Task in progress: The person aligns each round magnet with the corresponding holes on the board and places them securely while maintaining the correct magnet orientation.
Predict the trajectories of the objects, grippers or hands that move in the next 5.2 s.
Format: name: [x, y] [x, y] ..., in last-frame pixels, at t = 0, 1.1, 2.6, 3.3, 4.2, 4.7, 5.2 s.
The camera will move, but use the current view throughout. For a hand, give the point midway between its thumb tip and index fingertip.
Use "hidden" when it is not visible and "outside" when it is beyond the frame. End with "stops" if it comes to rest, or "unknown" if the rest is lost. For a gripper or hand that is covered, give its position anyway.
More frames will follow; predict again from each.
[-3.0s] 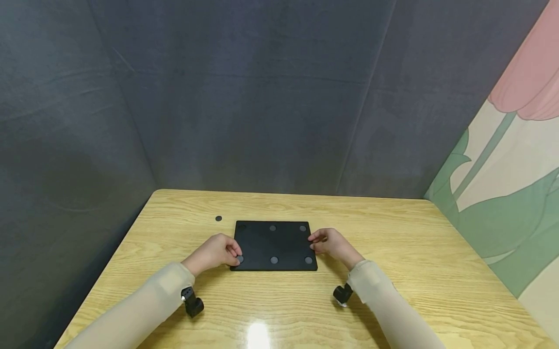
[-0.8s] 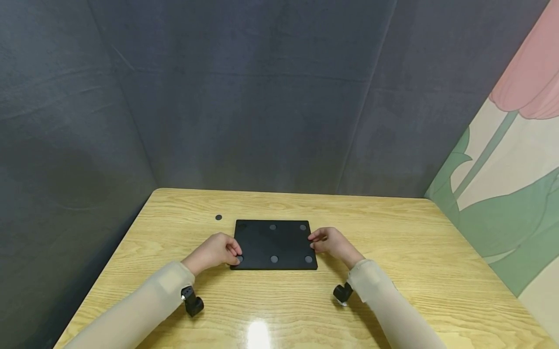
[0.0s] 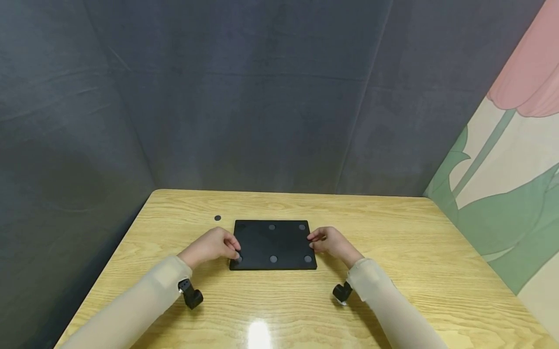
round dark gray magnet: [218, 217] [218, 217] [218, 217] [218, 217] [218, 216] [220, 215] [229, 207]
left hand: [245, 253] [227, 204] [225, 218] [224, 219] [224, 219] [225, 217] [235, 209]

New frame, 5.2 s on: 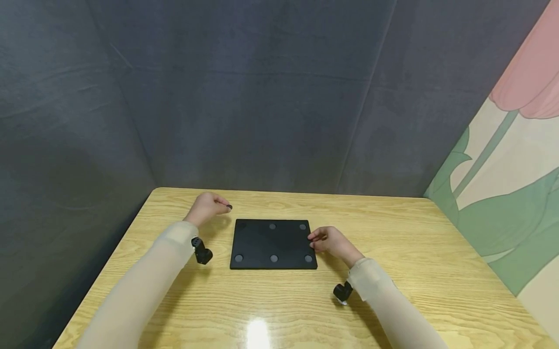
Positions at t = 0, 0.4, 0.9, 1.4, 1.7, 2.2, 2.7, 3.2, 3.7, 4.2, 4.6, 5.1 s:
round dark gray magnet: [230, 207] [240, 206] [245, 216] [244, 222] [242, 224] stops
left hand: [236, 208] [247, 208] [250, 218] [250, 224] stops

